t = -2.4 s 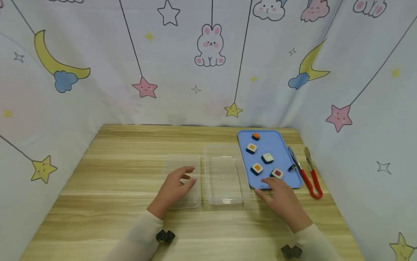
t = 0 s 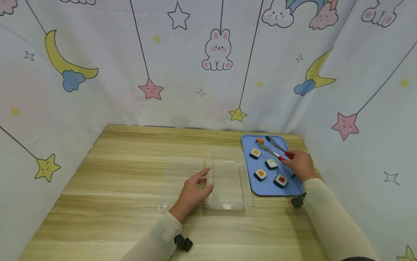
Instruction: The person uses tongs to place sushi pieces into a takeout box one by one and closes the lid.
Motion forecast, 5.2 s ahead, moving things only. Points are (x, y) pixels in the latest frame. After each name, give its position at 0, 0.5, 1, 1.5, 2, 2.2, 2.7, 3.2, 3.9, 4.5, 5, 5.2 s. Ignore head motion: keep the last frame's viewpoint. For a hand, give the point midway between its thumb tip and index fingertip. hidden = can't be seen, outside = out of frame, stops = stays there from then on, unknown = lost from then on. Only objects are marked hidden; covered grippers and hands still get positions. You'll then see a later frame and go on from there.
red-handled metal tongs: (283, 154) (280, 154) (280, 155) (282, 155) (282, 153) (282, 152) (277, 149) (273, 149) (263, 152) (252, 161) (243, 167) (241, 168)
orange roe-topped sushi: (260, 142) (260, 142) (260, 143) (262, 142) (261, 140) (260, 138) (253, 135) (246, 135) (235, 139) (223, 152) (216, 163) (215, 165)
right hand: (279, 157) (276, 156) (276, 158) (278, 158) (278, 156) (278, 155) (274, 152) (269, 151) (260, 155) (250, 163) (241, 169) (240, 168)

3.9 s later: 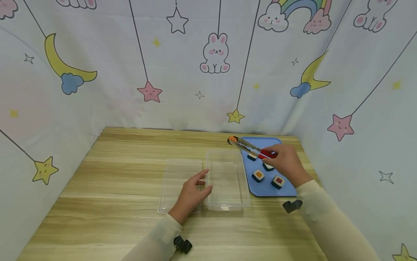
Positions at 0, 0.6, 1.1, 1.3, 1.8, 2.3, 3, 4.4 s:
red-handled metal tongs: (261, 153) (250, 161) (241, 168) (239, 168) (237, 169) (237, 169) (239, 169) (253, 156)
orange roe-topped sushi: (233, 140) (221, 153) (214, 164) (213, 166) stops
right hand: (258, 156) (248, 164) (239, 170) (238, 169) (236, 170) (235, 171) (237, 170) (251, 158)

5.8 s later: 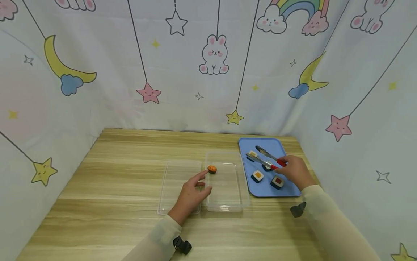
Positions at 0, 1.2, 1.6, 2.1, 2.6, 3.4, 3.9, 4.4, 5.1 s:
red-handled metal tongs: (274, 163) (274, 165) (274, 165) (274, 164) (274, 162) (270, 157) (265, 155) (258, 159) (247, 168)
square sushi with orange center: (251, 156) (252, 156) (251, 155) (251, 154) (251, 151) (245, 146) (239, 144) (231, 149) (219, 161)
right hand: (271, 165) (271, 167) (271, 167) (271, 166) (271, 164) (267, 159) (262, 158) (256, 162) (245, 171)

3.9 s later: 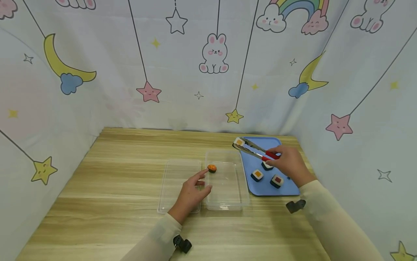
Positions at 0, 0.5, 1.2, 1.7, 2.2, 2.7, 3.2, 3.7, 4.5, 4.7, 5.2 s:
red-handled metal tongs: (265, 154) (258, 158) (247, 167) (241, 176) (238, 178) (238, 178) (242, 173) (256, 161) (289, 170) (291, 175) (292, 178)
square sushi with orange center: (238, 143) (231, 148) (219, 160) (213, 172) (212, 178) stops
right hand: (262, 157) (256, 161) (245, 170) (240, 177) (237, 179) (237, 179) (241, 175) (254, 163) (285, 173) (288, 177) (290, 180)

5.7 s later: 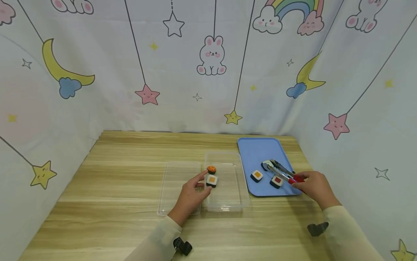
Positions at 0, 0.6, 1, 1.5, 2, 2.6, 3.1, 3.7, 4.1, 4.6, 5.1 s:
red-handled metal tongs: (291, 178) (291, 178) (291, 177) (290, 176) (288, 173) (284, 169) (276, 167) (262, 170) (253, 172) (248, 174) (246, 174)
square sushi with pale green center: (267, 165) (267, 165) (266, 164) (265, 162) (263, 158) (257, 155) (247, 153) (232, 160) (224, 165) (221, 170) (222, 173)
right hand: (288, 180) (288, 180) (288, 179) (287, 178) (285, 175) (281, 171) (274, 169) (260, 172) (251, 174) (246, 176) (245, 177)

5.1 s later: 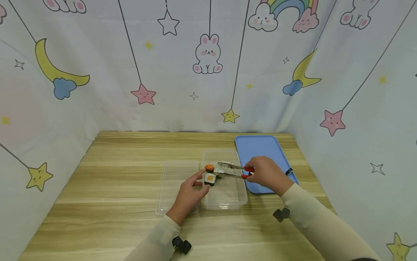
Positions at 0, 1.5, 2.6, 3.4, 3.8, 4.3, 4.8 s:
red-handled metal tongs: (243, 173) (284, 177) (281, 184) (282, 181) (282, 176) (276, 169) (266, 168)
square sushi with orange center: (254, 174) (254, 174) (255, 173) (256, 169) (255, 164) (249, 158) (237, 158)
right hand: (242, 175) (279, 178) (278, 186) (279, 182) (279, 177) (275, 171) (264, 170)

